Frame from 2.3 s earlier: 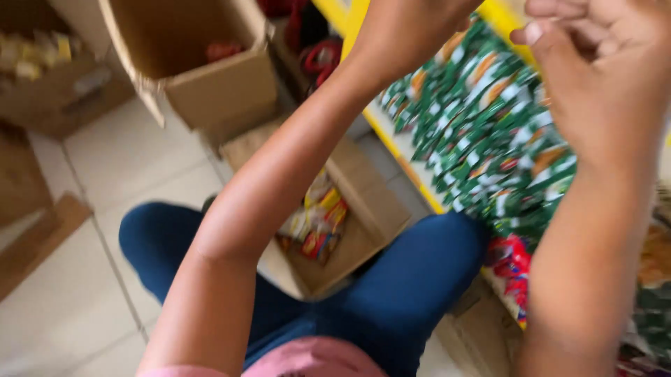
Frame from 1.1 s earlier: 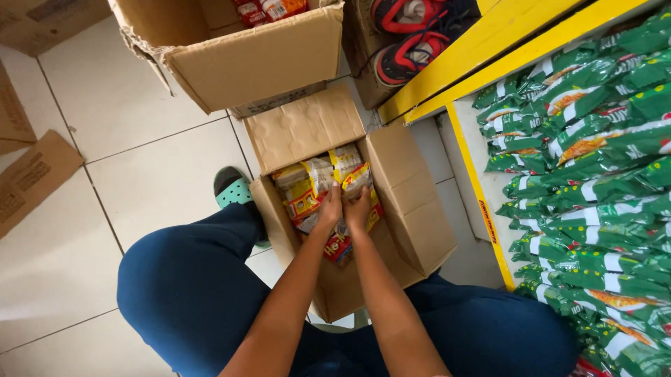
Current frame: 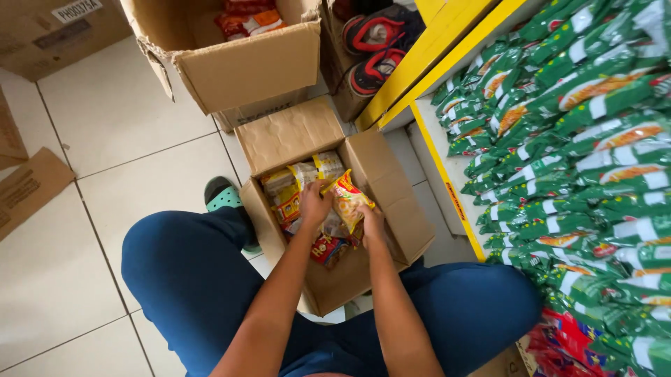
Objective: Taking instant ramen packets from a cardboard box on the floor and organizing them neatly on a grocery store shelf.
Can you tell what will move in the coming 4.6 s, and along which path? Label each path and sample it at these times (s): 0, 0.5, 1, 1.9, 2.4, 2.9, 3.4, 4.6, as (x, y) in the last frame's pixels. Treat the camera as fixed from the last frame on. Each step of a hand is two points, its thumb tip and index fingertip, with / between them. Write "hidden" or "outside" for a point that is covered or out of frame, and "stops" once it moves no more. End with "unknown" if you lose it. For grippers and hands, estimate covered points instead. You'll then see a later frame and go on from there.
yellow instant ramen packet: (349, 199) (357, 191) (483, 192) outside outside outside outside hidden
left hand: (332, 190)/(328, 181) (333, 187)/(332, 184) (437, 191)/(424, 171) outside outside outside outside (311, 176)/(311, 176)
right hand: (359, 205)/(357, 199) (380, 205)/(383, 193) (517, 218)/(554, 179) outside outside outside outside (336, 200)/(333, 190)

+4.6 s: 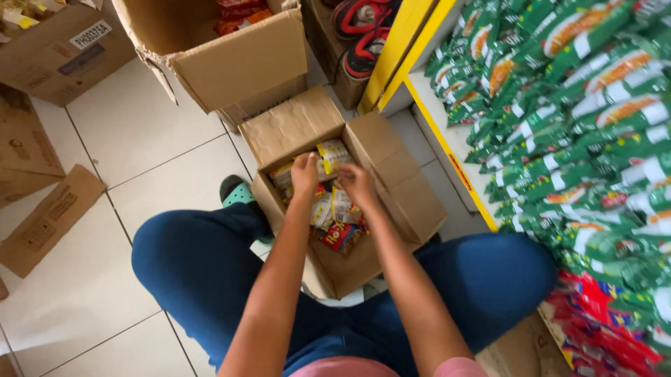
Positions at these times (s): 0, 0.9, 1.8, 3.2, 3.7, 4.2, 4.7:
yellow instant ramen packet: hidden (333, 166) (359, 174) hidden outside outside outside
left hand: (317, 155)/(318, 156) (308, 166)/(330, 172) (341, 173)/(338, 172) unknown
right hand: (341, 176)/(338, 167) (336, 177)/(341, 161) (370, 182)/(379, 172) unknown

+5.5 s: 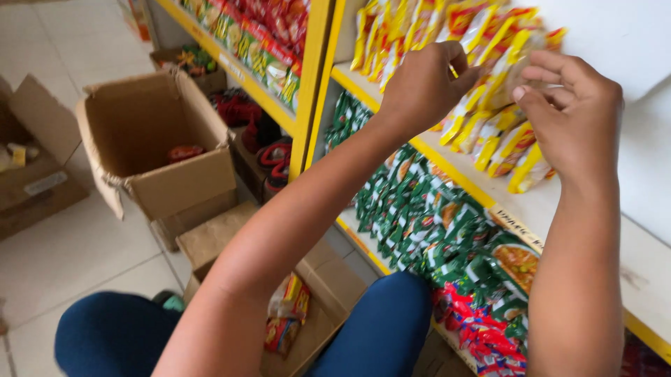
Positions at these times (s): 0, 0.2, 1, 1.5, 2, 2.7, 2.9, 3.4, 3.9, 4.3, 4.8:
yellow instant ramen packet: (272, 242) (272, 242) (272, 242) (273, 244) (277, 243) (292, 266) (294, 267) (307, 249) (396, 192) (590, 98) (600, 64)
left hand: (476, 75)/(454, 78) (410, 114)/(397, 113) (268, 252)/(271, 254) (256, 253)/(275, 253) (270, 256)/(284, 256) (282, 268)/(287, 270) (281, 268)/(284, 269) (289, 246)/(286, 239) (363, 186)/(354, 179) (537, 102)/(517, 85) (584, 71)/(567, 57)
right hand: (515, 94)/(530, 58) (423, 138)/(429, 109) (284, 254)/(287, 244) (271, 255)/(281, 238) (281, 251)/(282, 239) (296, 266)/(298, 259) (300, 266)/(302, 261) (323, 254)/(324, 250) (419, 203)/(433, 182) (597, 109)/(620, 89) (608, 66)/(616, 48)

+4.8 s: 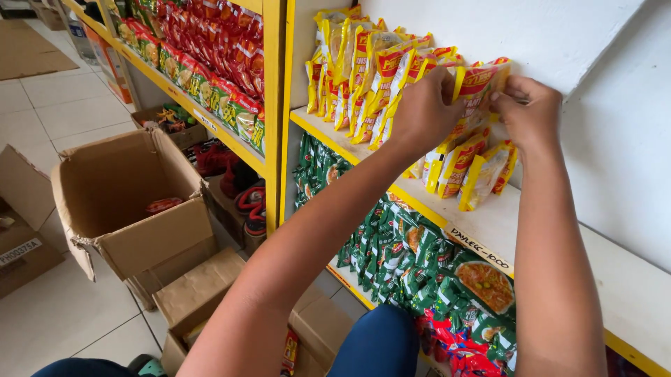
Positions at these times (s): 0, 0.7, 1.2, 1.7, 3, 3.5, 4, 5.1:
yellow instant ramen packet: (477, 94) (462, 98) (452, 104) (450, 115) stops
yellow instant ramen packet: (265, 350) (265, 350) (265, 350) (265, 350) (265, 350) (271, 359) (273, 349) (289, 311)
left hand: (464, 101)/(450, 92) (459, 106)/(449, 88) (459, 108)/(446, 94) (454, 113)/(433, 114) (232, 363)/(235, 362) (246, 369)/(260, 376) (249, 358)/(271, 362) (267, 323)/(268, 322)
right hand: (493, 95)/(497, 81) (484, 96)/(489, 78) (482, 102)/(485, 83) (493, 108)/(500, 87) (254, 340)/(249, 331) (262, 374)/(273, 351) (260, 360)/(275, 342) (295, 320)/(299, 305)

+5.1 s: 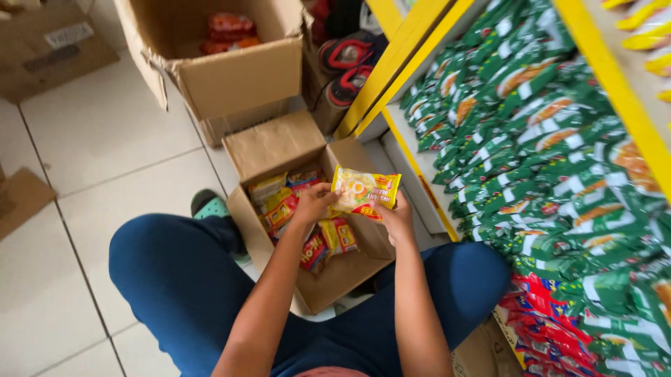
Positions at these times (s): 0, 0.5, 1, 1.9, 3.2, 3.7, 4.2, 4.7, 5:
yellow instant ramen packet: (366, 192) (475, 157) outside outside outside stops
yellow instant ramen packet: (268, 190) (268, 190) (268, 190) (268, 190) (268, 190) (268, 190) (268, 190) (276, 174) (282, 180)
left hand: (338, 193)/(338, 192) (418, 165)/(412, 153) outside outside outside (303, 181)/(301, 179) (276, 201)/(262, 199) (258, 179)/(252, 183) (263, 184)/(263, 189)
right hand: (372, 203)/(379, 189) (474, 174)/(508, 149) outside outside outside (334, 192)/(330, 181) (298, 196)/(295, 186) (285, 178)/(289, 167) (299, 181)/(300, 177)

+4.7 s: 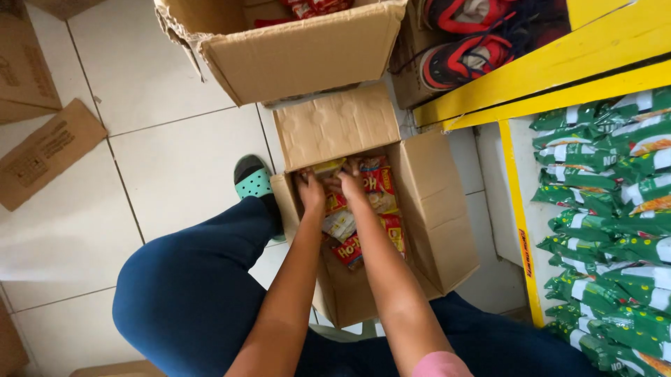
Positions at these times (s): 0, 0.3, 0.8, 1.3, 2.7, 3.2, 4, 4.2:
yellow instant ramen packet: (328, 170) (334, 180) (349, 211) (366, 204) hidden hidden hidden hidden
left hand: (308, 168)/(301, 168) (312, 177)/(311, 180) (334, 207)/(332, 206) (345, 197)/(338, 189) unknown
right hand: (338, 172)/(345, 157) (354, 177)/(356, 170) (363, 212)/(366, 208) (374, 200)/(380, 192) unknown

